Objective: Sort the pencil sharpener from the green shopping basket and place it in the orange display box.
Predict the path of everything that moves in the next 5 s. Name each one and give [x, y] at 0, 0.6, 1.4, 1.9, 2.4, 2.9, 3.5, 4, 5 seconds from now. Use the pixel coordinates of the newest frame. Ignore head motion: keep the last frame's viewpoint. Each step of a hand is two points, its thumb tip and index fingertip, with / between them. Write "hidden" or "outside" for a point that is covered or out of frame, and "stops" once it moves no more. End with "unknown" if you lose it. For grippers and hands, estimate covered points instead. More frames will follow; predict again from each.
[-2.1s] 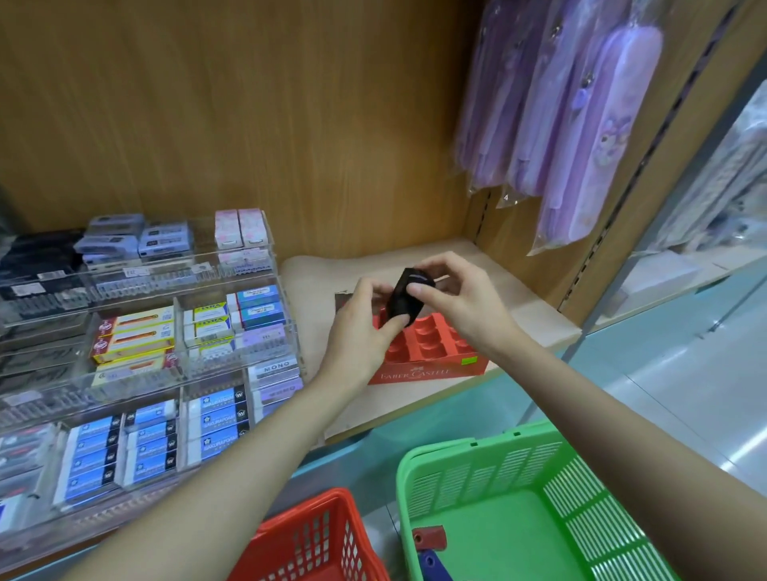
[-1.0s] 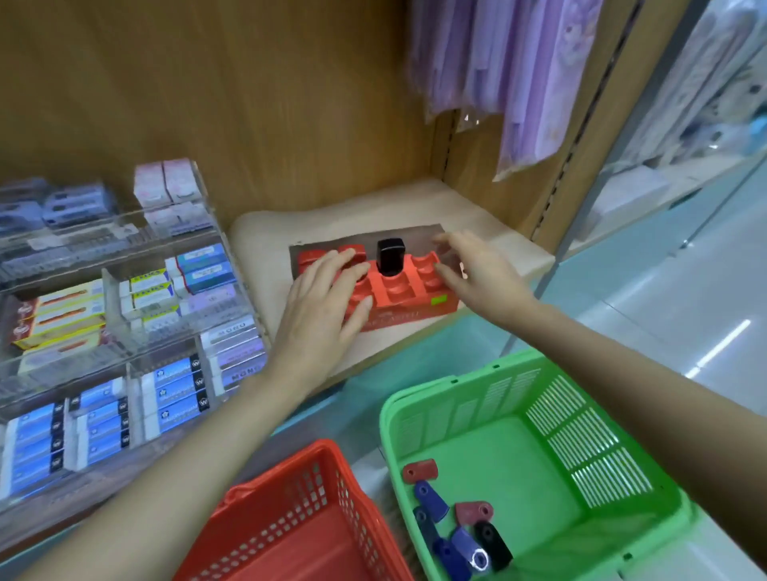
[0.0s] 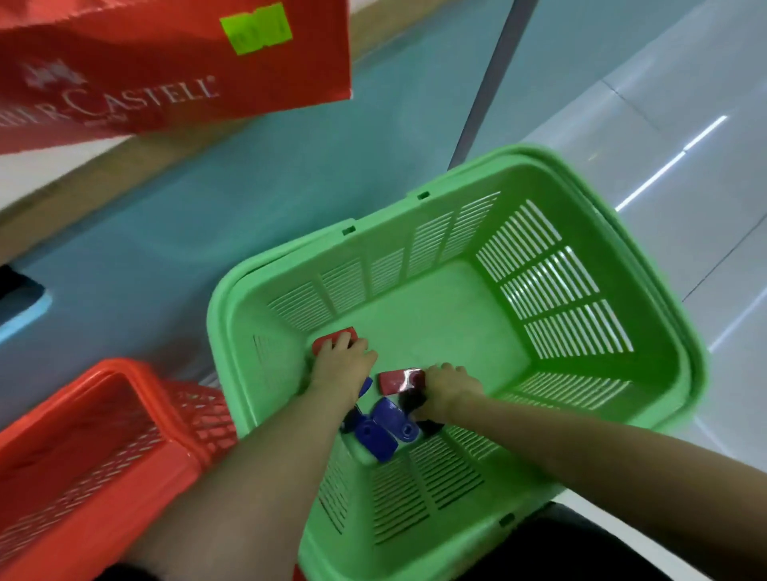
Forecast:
black pencil sharpener: [416, 405] [438, 360] [488, 234] outside outside outside stops
blue pencil sharpener: [363, 386] [364, 390] [350, 277] hidden hidden hidden outside outside outside
red pencil sharpener: [333, 340] [333, 340] [333, 340] [333, 340] [333, 340] [333, 340] [333, 340] [333, 340] [358, 331]
red pencil sharpener: [400, 381] [400, 381] [400, 381] [400, 381] [400, 381] [400, 381] [400, 381] [400, 381] [393, 362]
left hand: [350, 389]/[372, 350] [366, 384]/[365, 357] [380, 256]/[347, 235] unknown
right hand: [409, 415]/[427, 384] [424, 356]/[433, 353] [474, 248]/[478, 224] unknown

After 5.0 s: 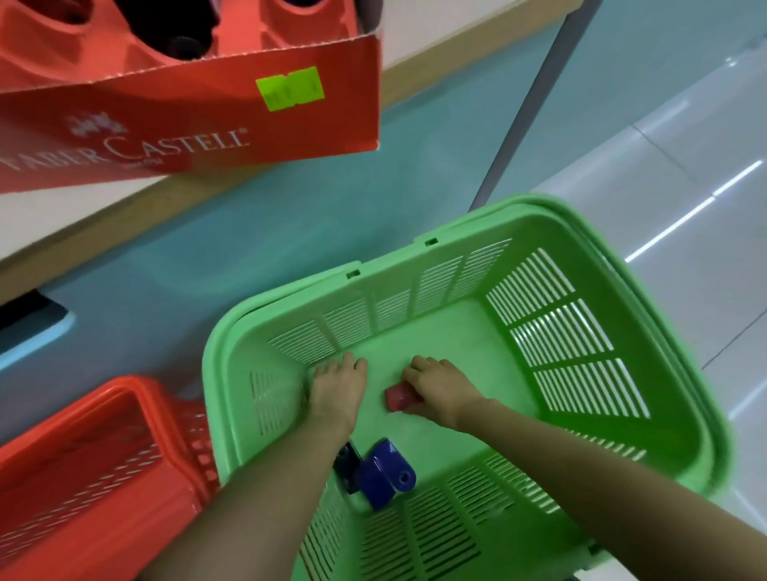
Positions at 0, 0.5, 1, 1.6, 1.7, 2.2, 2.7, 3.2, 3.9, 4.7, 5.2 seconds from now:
red pencil sharpener: [360, 377] [389, 361] outside outside outside [35, 39] [2, 12] stops
red pencil sharpener: [401, 397] [480, 363] hidden outside outside outside outside stops
blue pencil sharpener: [373, 485] [373, 485] [373, 485] [373, 485] [373, 485] [373, 485] [373, 485] [367, 468] [389, 396] [15, 112] outside
blue pencil sharpener: [393, 465] [393, 465] [393, 465] [393, 465] [393, 465] [393, 465] [393, 465] [393, 490] [423, 430] [391, 13] outside
left hand: [343, 398]/[357, 367] [421, 355]/[399, 339] unknown
right hand: [403, 403]/[406, 379] [437, 371]/[470, 341] unknown

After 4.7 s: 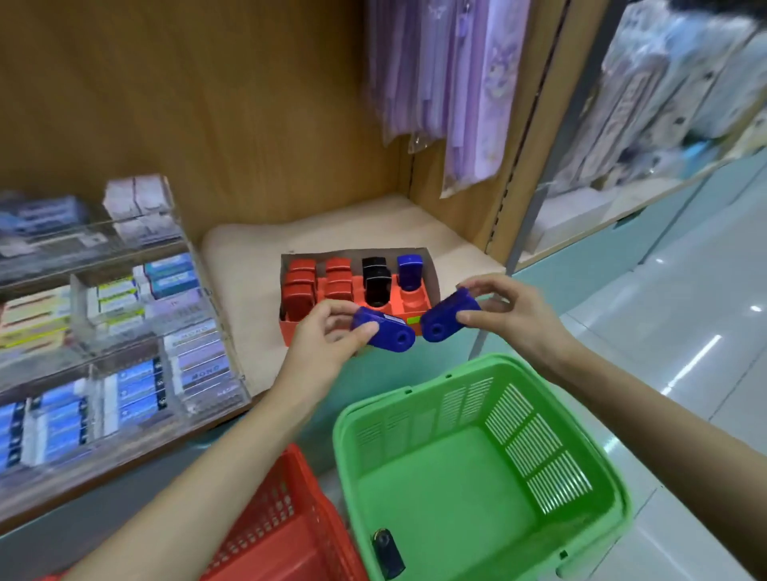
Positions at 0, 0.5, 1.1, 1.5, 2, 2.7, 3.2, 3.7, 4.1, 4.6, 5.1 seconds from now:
orange display box: [360, 300] [360, 300] [360, 300] [360, 300] [360, 300] [360, 300] [360, 300] [360, 300] [360, 300] [340, 304] [318, 287]
blue pencil sharpener: [383, 329] [374, 288] [376, 290] [385, 283] [414, 291] stops
blue pencil sharpener: [449, 315] [414, 275] [413, 278] [408, 272] stops
black pencil sharpener: [387, 553] [387, 553] [387, 553] [387, 553] [387, 553] [387, 553] [390, 551] [421, 393] [374, 278] [370, 291] [370, 291]
left hand: [373, 325]/[363, 310] [370, 279]/[364, 261] [375, 280]/[371, 264] [387, 270]/[382, 255] [416, 297]/[419, 267] [371, 469]/[351, 442] [361, 471]/[351, 449] [350, 424]/[356, 394] [324, 318]/[310, 265] [318, 311]/[302, 264] [282, 318]/[274, 273]
right hand: [458, 318]/[458, 290] [419, 272]/[420, 255] [415, 267]/[409, 253] [432, 263]/[420, 248] [432, 336]/[429, 309] [391, 527]/[388, 494] [387, 553]/[388, 529] [414, 402]/[409, 386] [386, 283]/[371, 256] [369, 286]/[393, 248] [359, 292]/[378, 252]

